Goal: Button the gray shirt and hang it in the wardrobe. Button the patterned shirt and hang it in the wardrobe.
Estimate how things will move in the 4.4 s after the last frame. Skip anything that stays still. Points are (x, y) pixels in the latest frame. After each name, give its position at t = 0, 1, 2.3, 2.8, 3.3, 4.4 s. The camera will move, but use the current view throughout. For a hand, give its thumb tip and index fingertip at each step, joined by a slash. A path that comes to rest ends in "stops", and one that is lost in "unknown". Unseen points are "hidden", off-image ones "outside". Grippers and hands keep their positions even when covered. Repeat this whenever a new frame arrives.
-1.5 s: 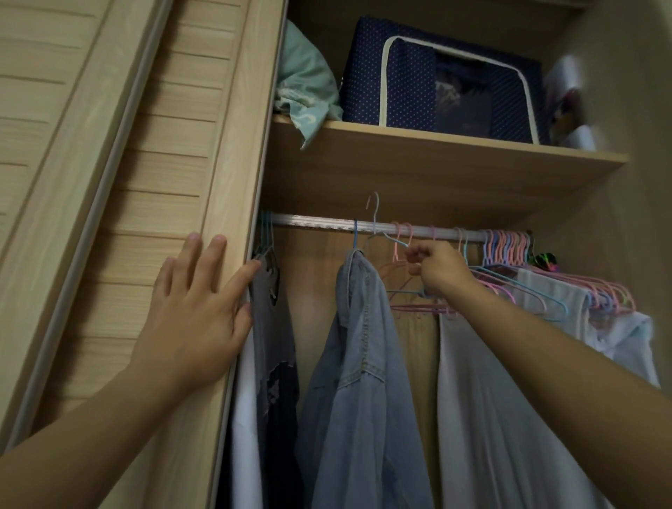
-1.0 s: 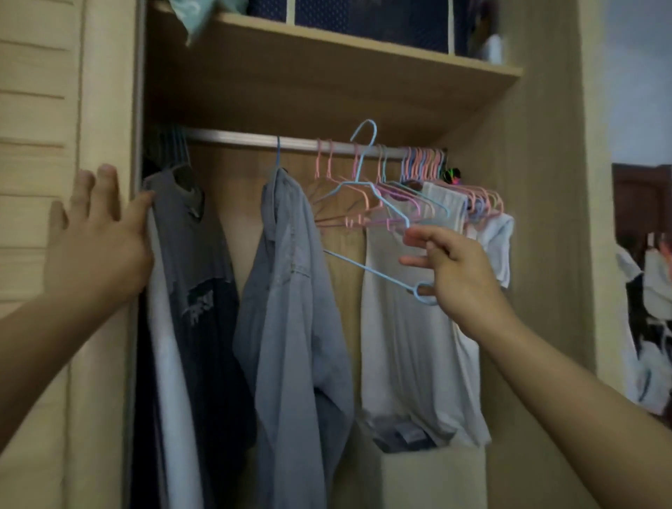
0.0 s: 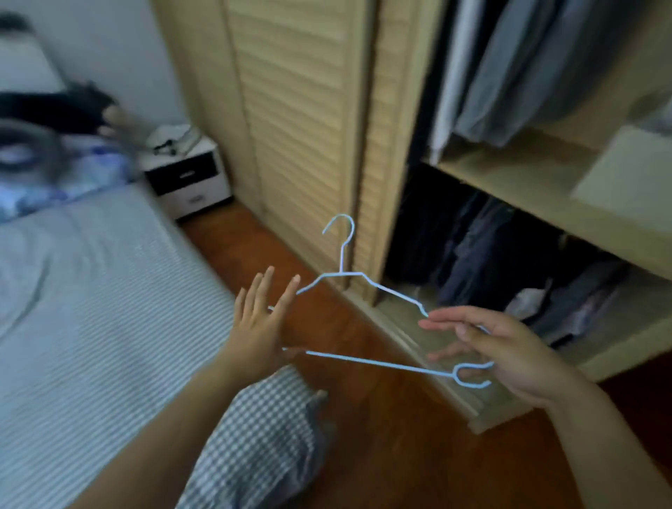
light blue hanger: (352, 304) (133, 339) hidden hidden hidden hidden
left hand: (306, 361)/(295, 278) outside unknown
right hand: (453, 325)/(432, 316) (180, 359)/(173, 364) unknown

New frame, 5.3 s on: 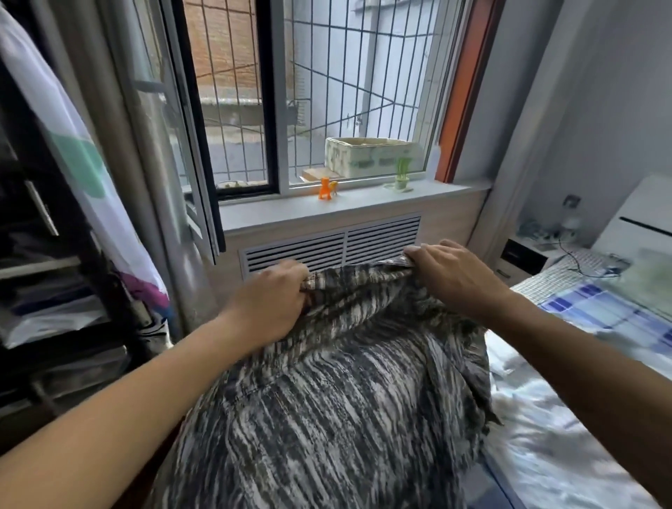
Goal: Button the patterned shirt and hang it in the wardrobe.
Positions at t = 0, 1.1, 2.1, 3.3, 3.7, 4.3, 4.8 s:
gray streak-patterned shirt: (341, 399) outside hidden outside outside hidden hidden
left hand: (293, 285)/(301, 292) (273, 369)/(272, 356) unknown
right hand: (415, 269)/(409, 255) outside unknown

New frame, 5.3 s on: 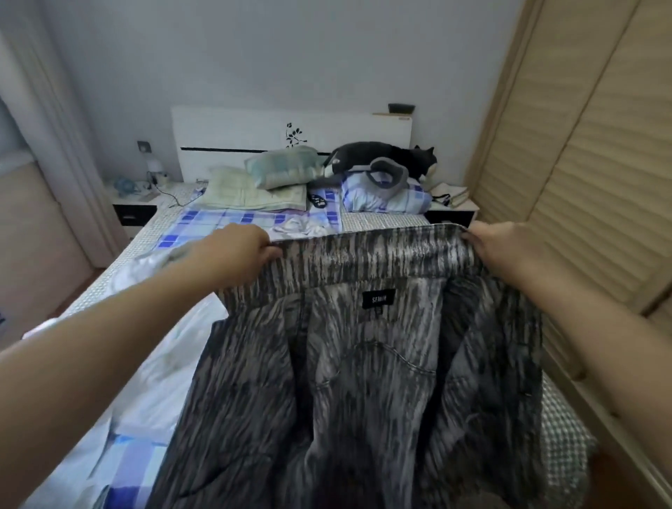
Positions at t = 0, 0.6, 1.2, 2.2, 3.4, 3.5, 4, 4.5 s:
light blue hanger: (458, 319) (458, 319) (462, 324) (374, 314) (383, 322) (387, 323) (375, 324) (380, 323)
gray streak-patterned shirt: (368, 388) (389, 367) (384, 363) (365, 366) (371, 374) (380, 357) (395, 355) (410, 337)
left hand: (280, 250)/(258, 262) (349, 369)/(340, 358) (362, 363)/(357, 366) (296, 334)/(291, 339) (298, 341)/(302, 344) (307, 332)/(307, 332) (341, 324)/(327, 324) (359, 310)/(352, 318)
right hand: (463, 230)/(474, 235) (445, 349)/(440, 342) (461, 366)/(480, 349) (416, 343)/(414, 309) (432, 346)/(425, 315) (433, 348)/(426, 316) (422, 335)/(413, 307) (417, 339)/(402, 317)

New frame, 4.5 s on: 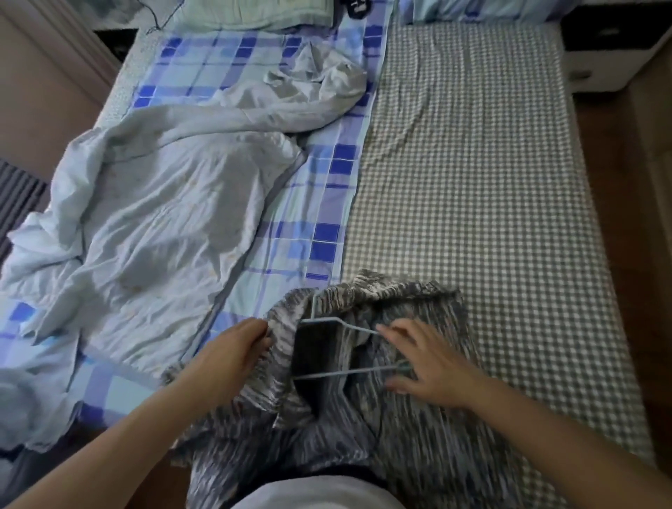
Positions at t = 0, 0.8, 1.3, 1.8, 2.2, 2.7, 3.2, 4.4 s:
light blue hanger: (328, 338) (223, 374) (228, 262) hidden hidden hidden hidden (405, 228)
gray streak-patterned shirt: (352, 404) (230, 496) outside hidden hidden hidden hidden (376, 424)
left hand: (271, 335)/(253, 351) (116, 408)/(116, 418) unknown
right hand: (383, 381)/(382, 318) (396, 356)/(397, 354) unknown

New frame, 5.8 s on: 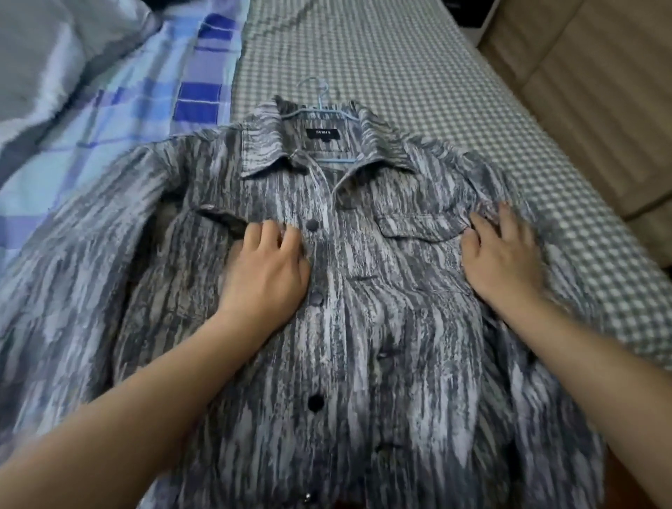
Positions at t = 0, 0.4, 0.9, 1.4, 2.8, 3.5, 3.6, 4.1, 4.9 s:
gray streak-patterned shirt: (336, 315) (343, 352) (352, 377) (370, 426) (333, 265) (338, 250) (338, 252) (338, 247) (338, 243)
left hand: (298, 252)/(287, 247) (331, 280)/(315, 291) (334, 358)/(313, 344) (339, 357)/(351, 368) (328, 169)/(321, 170) (323, 188)/(339, 176) (329, 192)/(342, 176) (327, 176)/(326, 180) (346, 189)/(344, 188)
right hand: (470, 229)/(478, 213) (487, 299)/(513, 254) outside (611, 417)/(598, 397) (386, 185)/(371, 164) (350, 180)/(349, 178) (351, 181)/(347, 179) (348, 182)/(347, 180) (333, 186)/(344, 183)

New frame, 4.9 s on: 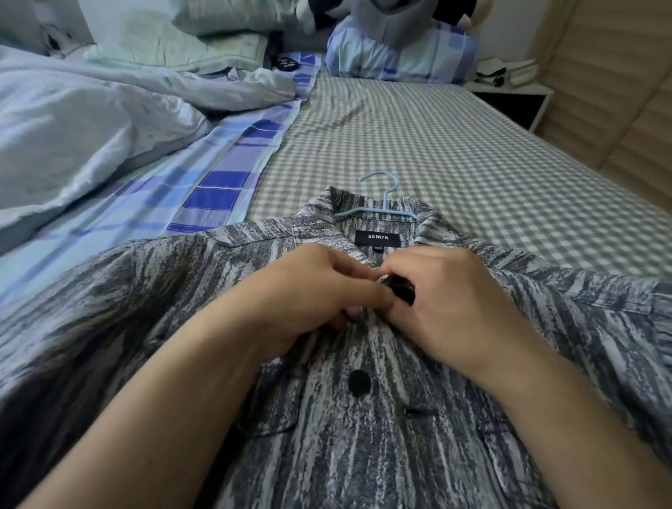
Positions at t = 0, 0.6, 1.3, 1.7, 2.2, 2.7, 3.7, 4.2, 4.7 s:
gray streak-patterned shirt: (373, 394) (372, 401) (375, 400) (375, 400) (374, 402) (374, 402) (371, 403) (373, 484) outside
left hand: (388, 301)/(385, 299) (374, 300)/(385, 306) (377, 287)/(385, 284) (367, 284)/(374, 275) (395, 288)/(388, 269) (378, 283)/(375, 269) (375, 283)/(357, 280) (386, 343)/(367, 310) (363, 477)/(348, 402)
right hand: (368, 295)/(385, 291) (386, 308)/(380, 290) (398, 294)/(388, 280) (397, 283)/(384, 268) (396, 280)/(387, 269) (385, 274)/(398, 254) (374, 296)/(384, 297) (398, 298)/(397, 281) (401, 471)/(422, 416)

